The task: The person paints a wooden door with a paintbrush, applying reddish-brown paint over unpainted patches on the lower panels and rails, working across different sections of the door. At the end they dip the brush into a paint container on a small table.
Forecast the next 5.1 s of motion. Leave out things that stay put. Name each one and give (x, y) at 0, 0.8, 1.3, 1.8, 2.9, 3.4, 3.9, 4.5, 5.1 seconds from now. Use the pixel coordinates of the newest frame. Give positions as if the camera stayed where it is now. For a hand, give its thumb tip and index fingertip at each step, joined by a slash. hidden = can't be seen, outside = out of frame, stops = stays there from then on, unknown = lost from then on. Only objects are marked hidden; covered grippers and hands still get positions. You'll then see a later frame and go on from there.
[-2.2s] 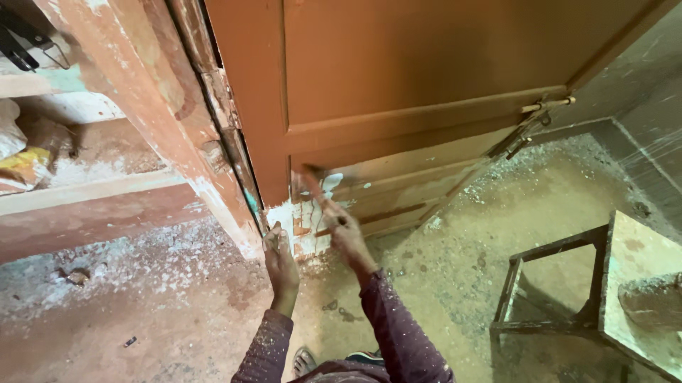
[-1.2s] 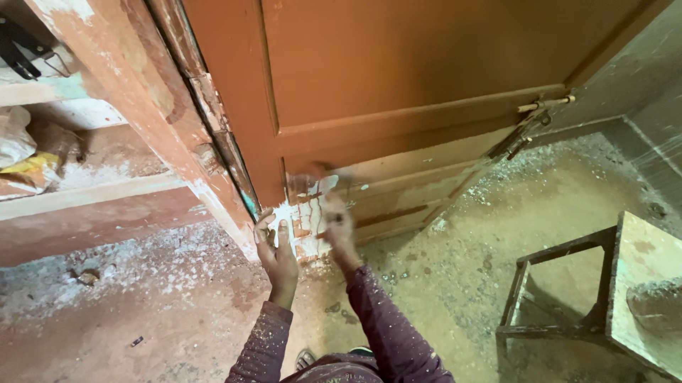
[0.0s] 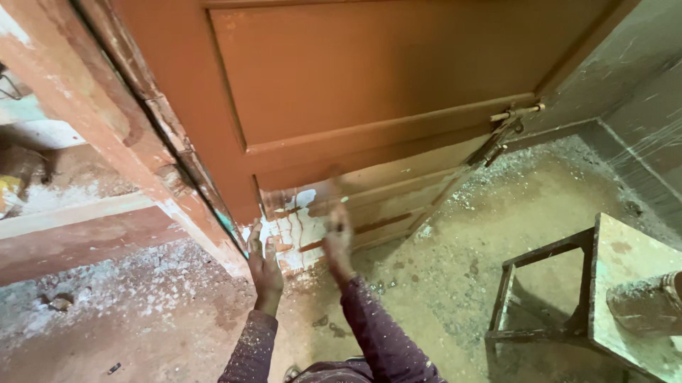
paintbrush with wooden handle: (335, 195) (346, 189) (343, 186) (275, 202) (296, 197) (375, 186) (457, 172) (444, 175) (422, 178)
left hand: (270, 240)/(261, 224) (319, 240)/(304, 225) (318, 237)/(302, 223) (271, 254)/(256, 242) (248, 233)/(248, 223) (287, 225)/(287, 220) (334, 229)/(322, 225) (343, 246)/(328, 242) (327, 237)/(314, 233)
right hand: (326, 216)/(335, 201) (347, 212)/(349, 201) (342, 222)/(347, 196) (281, 237)/(281, 210) (300, 223)/(305, 207) (368, 201)/(373, 193) (443, 187)/(450, 178) (432, 192)/(439, 183) (412, 195)/(420, 187)

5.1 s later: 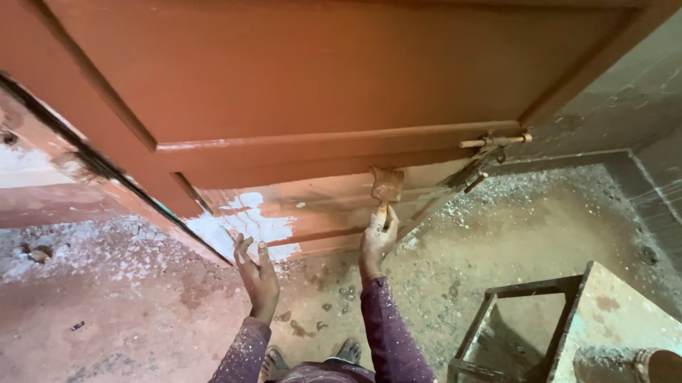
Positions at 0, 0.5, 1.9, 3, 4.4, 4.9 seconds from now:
paintbrush with wooden handle: (385, 196) (340, 200) (310, 208) (369, 200) (314, 203) (304, 193)
left hand: (261, 246)/(251, 239) (236, 241)/(231, 234) (303, 225)/(295, 218) (362, 220)/(349, 208) (234, 245)/(223, 235) (196, 241)/(193, 230)
right hand: (370, 213)/(381, 205) (336, 217)/(341, 211) (336, 218)/(339, 211) (388, 214)/(392, 197) (306, 227)/(319, 210) (296, 219)/(297, 222)

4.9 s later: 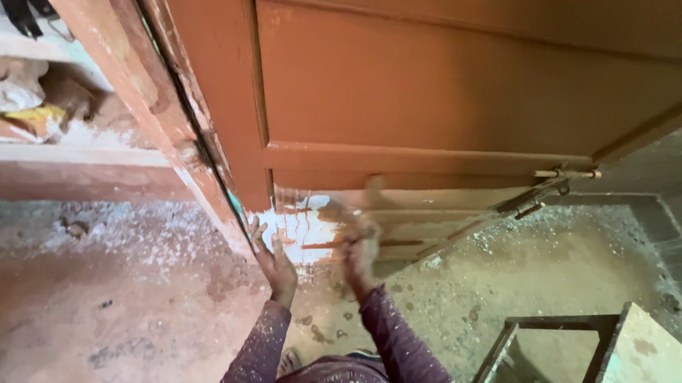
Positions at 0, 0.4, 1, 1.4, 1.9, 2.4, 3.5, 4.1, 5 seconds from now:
paintbrush with wooden handle: (371, 202) (400, 203) (441, 201) (481, 203) (484, 203) (436, 202) (340, 205) (480, 269) outside
left hand: (272, 236)/(268, 225) (268, 234)/(267, 220) (321, 239)/(315, 227) (357, 238)/(348, 226) (378, 236)/(365, 227) (361, 238)/(350, 228) (268, 240)/(258, 231) (392, 258)/(389, 256) outside
right hand: (361, 226)/(361, 229) (391, 221)/(389, 232) (432, 223)/(427, 235) (473, 220)/(470, 229) (482, 219)/(479, 225) (443, 225)/(441, 227) (346, 234)/(344, 232) (471, 284)/(466, 290) outside

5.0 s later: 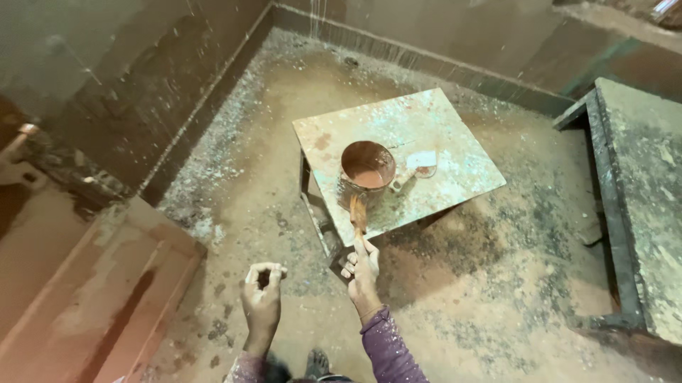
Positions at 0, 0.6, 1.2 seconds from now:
paintbrush with wooden handle: (358, 218) (374, 173) (364, 169)
left hand: (276, 267)/(277, 270) (348, 182)/(341, 181) (364, 194)/(347, 165)
right hand: (357, 242)/(360, 240) (380, 180)/(387, 184) (366, 171)/(363, 165)

